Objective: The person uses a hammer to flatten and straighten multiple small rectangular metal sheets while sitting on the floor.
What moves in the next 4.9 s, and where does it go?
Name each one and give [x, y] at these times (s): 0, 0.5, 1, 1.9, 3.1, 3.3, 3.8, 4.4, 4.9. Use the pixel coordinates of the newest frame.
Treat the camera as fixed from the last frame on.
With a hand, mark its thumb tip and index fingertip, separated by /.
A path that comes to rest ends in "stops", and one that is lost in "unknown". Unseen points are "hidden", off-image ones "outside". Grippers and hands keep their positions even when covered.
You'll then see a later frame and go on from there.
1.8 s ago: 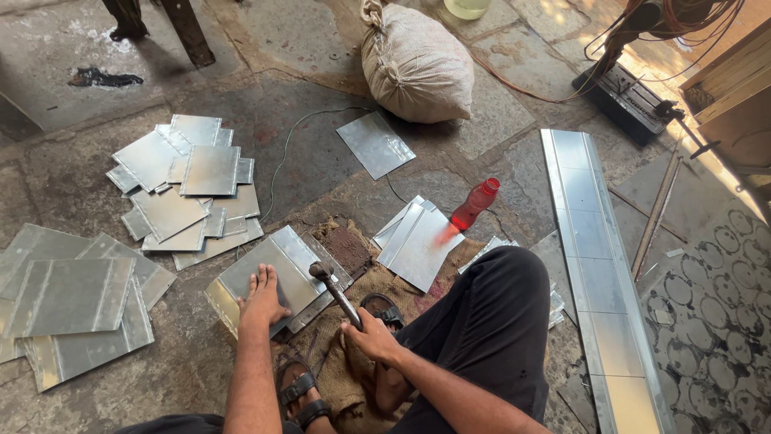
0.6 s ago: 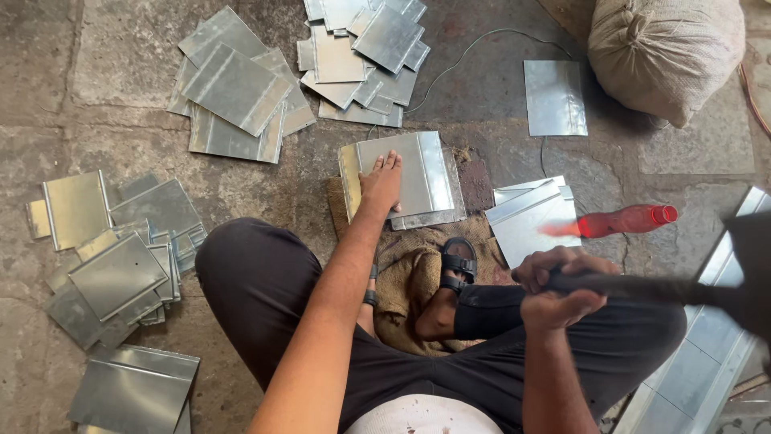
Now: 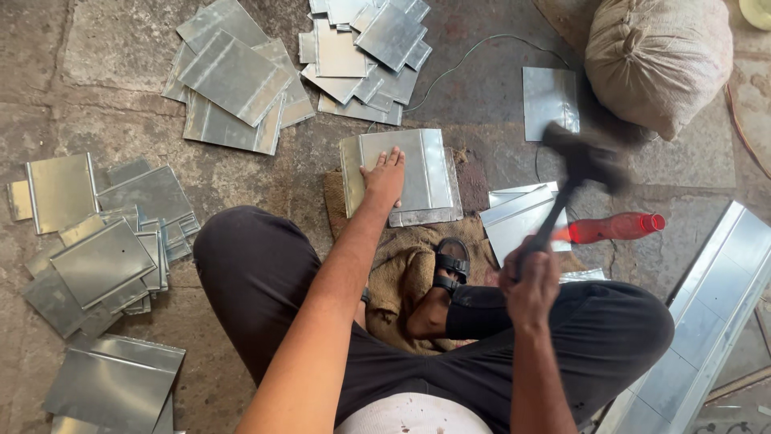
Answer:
hammer: [560, 199] [481, 216] [472, 220] [530, 170] [699, 291] [699, 320] [525, 156] [510, 164] [447, 201]
left hand: [393, 202]/[404, 147] [396, 206]/[407, 148] [398, 205]/[409, 146] [406, 205]/[417, 147] [390, 163]/[345, 155] [389, 172]/[344, 161] [385, 181]/[345, 166] [381, 184]/[335, 170] [381, 194]/[339, 176]
right hand: [537, 254]/[515, 259] [482, 250]/[469, 264] [465, 245]/[470, 238] [533, 220]/[513, 235] [643, 298]/[610, 257] [621, 302]/[595, 256] [516, 215]/[496, 212] [506, 220]/[487, 235] [459, 224]/[452, 246]

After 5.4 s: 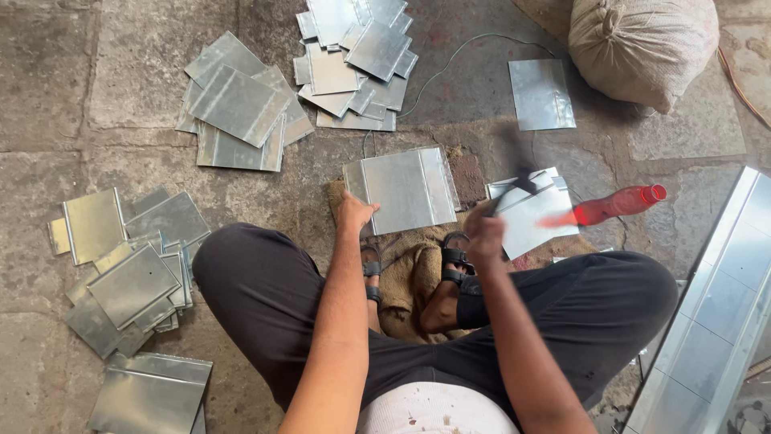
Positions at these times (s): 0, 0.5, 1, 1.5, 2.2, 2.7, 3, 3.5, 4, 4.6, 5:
hammer: [511, 183] [570, 143] [478, 127] [458, 164] [460, 185] [488, 209] [486, 207] [487, 207] [479, 179] [452, 197] [531, 138]
ridged rectangular metal sheet: [399, 192] [400, 192] [404, 192] [401, 192] [398, 182] [383, 172] [394, 168] [377, 168] [388, 177] stops
left hand: [383, 202]/[346, 190] [385, 204]/[346, 191] [388, 203]/[343, 188] [387, 202]/[337, 185] [376, 187]/[348, 186] [399, 209]/[386, 211] [379, 188]/[363, 187] [353, 178]/[347, 176] [385, 204]/[367, 216] [406, 202]/[398, 150] [410, 202]/[386, 147]
right hand: [490, 210]/[473, 217] [530, 192]/[502, 189] [485, 172]/[472, 195] [464, 192]/[458, 219] [467, 205]/[460, 232] [487, 206]/[474, 226] [479, 211]/[470, 231] [472, 213]/[467, 231] [471, 210]/[465, 223] [447, 228]/[453, 227] [509, 209]/[499, 209]

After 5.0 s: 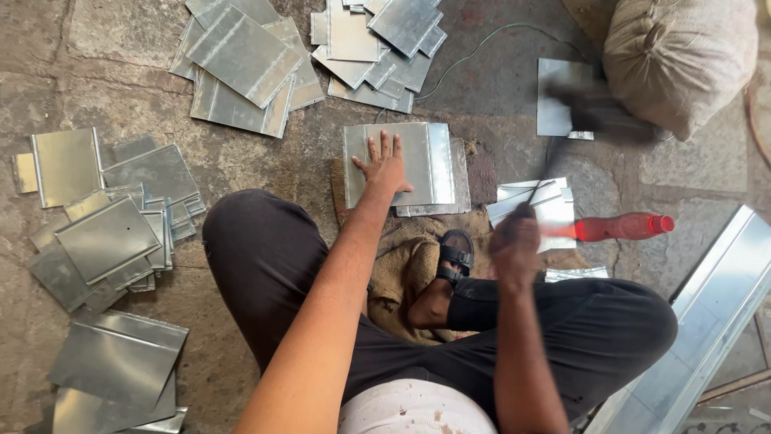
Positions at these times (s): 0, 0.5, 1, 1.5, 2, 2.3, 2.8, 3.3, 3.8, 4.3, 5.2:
hammer: [557, 151] [461, 214] [479, 233] [660, 283] [602, 176] [475, 203] [627, 217] [488, 175] [461, 193] [542, 224] [493, 163]
ridged rectangular metal sheet: [399, 165] [401, 163] [400, 164] [401, 163] [400, 161] [401, 162] [403, 161] [405, 158] [402, 156] [407, 174] [407, 181]
left hand: [414, 192]/[397, 130] [413, 190]/[398, 131] [410, 186]/[399, 130] [406, 170]/[400, 130] [407, 174]/[405, 129] [406, 176]/[405, 129] [407, 168]/[410, 132] [416, 177]/[407, 123] [397, 173]/[340, 127] [395, 193]/[343, 151] [395, 198]/[347, 152]
right hand: [520, 220]/[508, 218] [466, 252]/[461, 264] [473, 268]/[465, 274] [556, 281]/[531, 258] [561, 241]/[534, 234] [483, 230]/[467, 240] [545, 236]/[526, 231] [481, 219]/[473, 232] [462, 220]/[454, 239] [504, 245]/[486, 239] [497, 217]/[485, 235]

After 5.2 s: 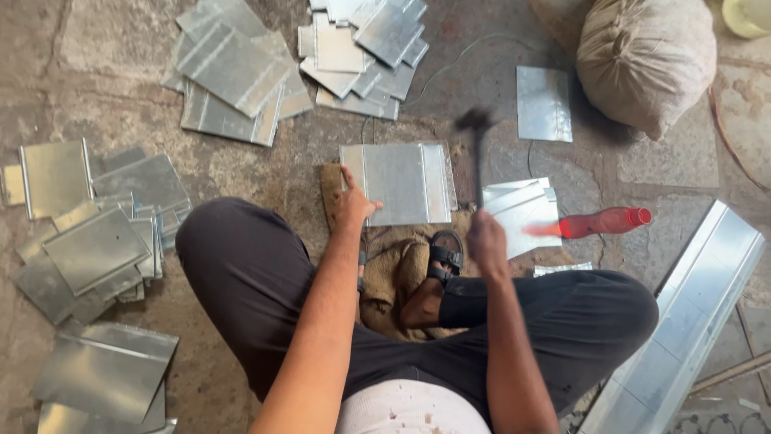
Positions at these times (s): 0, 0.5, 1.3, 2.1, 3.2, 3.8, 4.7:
hammer: [477, 163] [455, 184] [456, 155] [521, 163] [481, 183] [469, 204] [470, 198]
ridged rectangular metal sheet: [395, 184] [394, 185] [393, 186] [395, 174] [393, 158] [325, 112] [265, 104]
left hand: [384, 202]/[336, 158] [382, 205]/[334, 160] [383, 203]/[334, 158] [383, 189]/[332, 152] [370, 169]/[320, 143] [288, 146]/[276, 142] [334, 172]/[306, 143]
right hand: [484, 215]/[473, 233] [462, 209]/[453, 226] [468, 195]/[458, 214] [502, 226]/[481, 234] [481, 227]/[467, 243] [443, 226]/[459, 229] [582, 249]/[621, 240]

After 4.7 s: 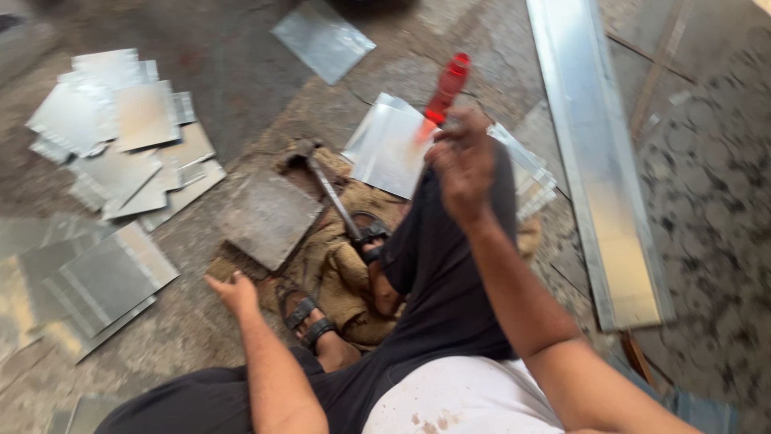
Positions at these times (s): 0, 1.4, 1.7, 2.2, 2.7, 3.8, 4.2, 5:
hammer: [330, 193] [330, 193] [330, 193] [330, 193] [330, 193] [331, 155] [323, 214] [316, 218]
ridged rectangular metal sheet: [516, 166] [489, 164] [527, 143] outside [267, 220] [246, 216] [249, 223] [258, 233]
left hand: [234, 262]/[187, 266] [217, 269]/[181, 270] [209, 257]/[185, 257] [194, 246]/[192, 238] [187, 256]/[178, 260] [220, 232]/[210, 252] [229, 249]/[221, 265] [253, 251]/[192, 242]
right hand: [437, 150]/[453, 117] [500, 178]/[494, 181] [545, 135]/[542, 136] [458, 71]/[461, 71] [312, 207]/[305, 208] [360, 199]/[365, 199] [354, 225]/[359, 230] [339, 229]/[348, 239]

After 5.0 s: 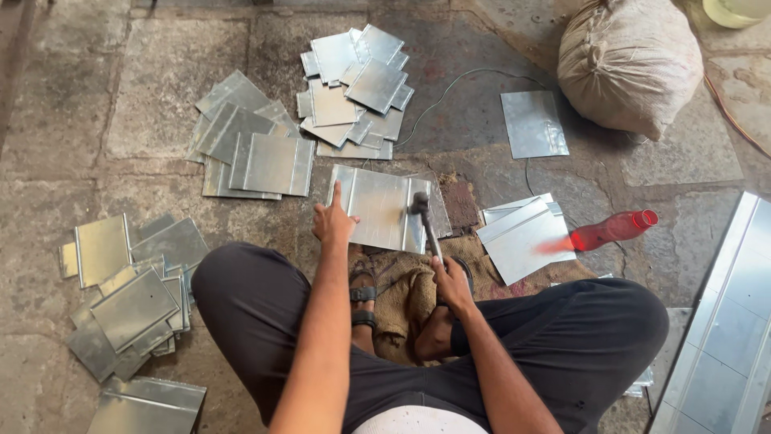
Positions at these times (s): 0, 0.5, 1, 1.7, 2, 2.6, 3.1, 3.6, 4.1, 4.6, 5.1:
hammer: [429, 231] [459, 188] [440, 205] [443, 210] [439, 220] [456, 217] [441, 235] [450, 238] [475, 216] [437, 238] [506, 239]
ridged rectangular metal sheet: [378, 209] [380, 216] [381, 208] [378, 201] [377, 200] [373, 197] [372, 196] [373, 196] [381, 194] stops
left hand: [361, 218]/[332, 178] [362, 229]/[340, 197] [364, 222]/[339, 194] [360, 214]/[336, 189] [359, 209]/[337, 186] [355, 208]/[335, 187] [355, 207]/[335, 187] [358, 201]/[318, 195] [363, 201]/[331, 194] stops
right hand: [433, 256]/[431, 268] [457, 216]/[456, 227] [447, 219]/[451, 232] [445, 231]/[450, 245] [448, 232]/[453, 242] [459, 240]/[460, 249] [450, 252]/[455, 260] [453, 257]/[453, 271] [479, 260]/[467, 269] [455, 265]/[453, 279] [489, 263]/[475, 262]

